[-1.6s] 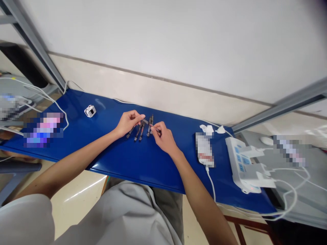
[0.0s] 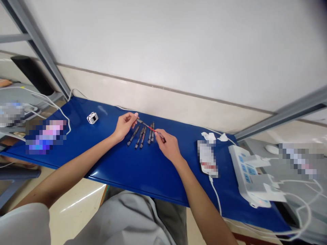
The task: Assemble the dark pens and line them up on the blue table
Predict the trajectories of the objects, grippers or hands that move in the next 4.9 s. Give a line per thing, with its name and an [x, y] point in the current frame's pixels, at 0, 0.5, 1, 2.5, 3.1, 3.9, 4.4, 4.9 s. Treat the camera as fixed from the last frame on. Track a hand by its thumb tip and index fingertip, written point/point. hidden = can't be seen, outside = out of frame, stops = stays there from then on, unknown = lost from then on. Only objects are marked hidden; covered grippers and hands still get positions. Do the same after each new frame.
dark pen with red refill: [148, 127] [150, 132] stops
left hand: [138, 113]/[138, 120] [149, 129]/[142, 127] [146, 125]/[140, 124] [150, 136]/[151, 132] [149, 136]/[150, 132] [148, 135]/[150, 132] stops

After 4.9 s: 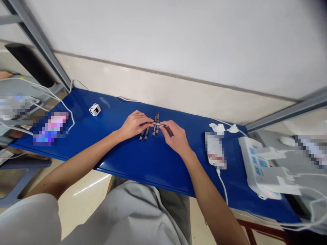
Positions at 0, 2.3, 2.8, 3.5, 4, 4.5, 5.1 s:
dark pen with red refill: [157, 125] [188, 131] [178, 122] [162, 123] stops
dark pen with black refill: [138, 129] [138, 129] [138, 129] [137, 129] [146, 120] [157, 122] [156, 124]
right hand: [160, 128]/[160, 125] [203, 120]/[199, 127] [184, 114]/[173, 116] [161, 124]/[161, 121] [165, 122]/[164, 124] [160, 126]/[157, 128] [158, 128]/[157, 131]

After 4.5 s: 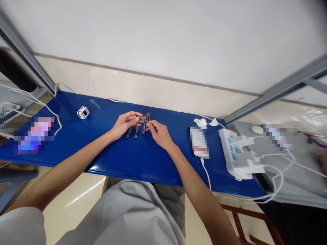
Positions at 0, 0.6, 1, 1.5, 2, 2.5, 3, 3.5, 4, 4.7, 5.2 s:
left hand: [140, 118]/[142, 116] [137, 118]/[136, 120] [137, 118]/[137, 117] [138, 120]/[138, 116] [138, 118]/[134, 122] [134, 112]/[129, 122] [130, 108]/[127, 118] [131, 109]/[128, 119] [141, 122]/[140, 122] stops
right hand: [148, 124]/[146, 126] [146, 126]/[146, 129] [146, 126]/[147, 129] [147, 125]/[147, 128] [147, 126]/[146, 125] [148, 124]/[148, 124] [151, 122]/[148, 120] [150, 123]/[147, 121] [147, 126]/[145, 123] stops

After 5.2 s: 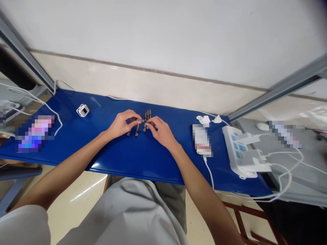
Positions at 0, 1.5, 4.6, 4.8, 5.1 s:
dark pen with black refill: [145, 122] [144, 122] [179, 123] [181, 121] [171, 113]
right hand: [147, 124]/[146, 123] [147, 124]/[146, 123] [190, 113]/[188, 120] [193, 110]/[189, 120] [188, 105]/[175, 110]

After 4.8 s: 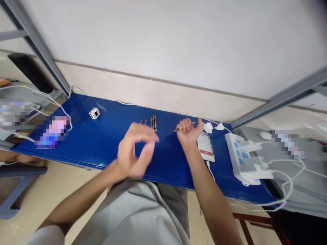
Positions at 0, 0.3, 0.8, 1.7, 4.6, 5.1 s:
dark pen with black refill: [185, 127] [176, 118] [159, 120] [157, 121] stops
dark pen with black refill: [141, 123] [138, 129] [137, 127] [137, 129] [137, 119] [139, 109]
dark pen with red refill: [146, 122] [146, 122] [140, 124] [142, 123] [139, 126] [139, 126]
left hand: [155, 144]/[157, 136] [149, 126]/[146, 117] [143, 123]/[144, 118] [143, 122]/[145, 119] [139, 122]/[140, 119] [133, 103]/[134, 104]
right hand: [197, 117]/[193, 126] [192, 112]/[180, 116] [157, 126]/[158, 120] [148, 137]/[148, 121] unknown

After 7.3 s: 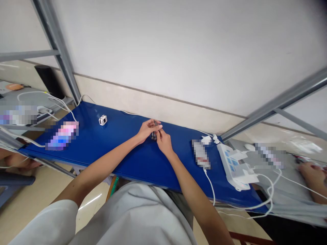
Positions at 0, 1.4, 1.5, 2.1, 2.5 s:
dark pen with black refill: [158, 128] [156, 127] [156, 128] [155, 123] [149, 123]
left hand: [162, 126]/[161, 124] [159, 123]/[155, 123] [159, 123]/[155, 125] [155, 120]/[154, 121] [144, 115]/[145, 117]

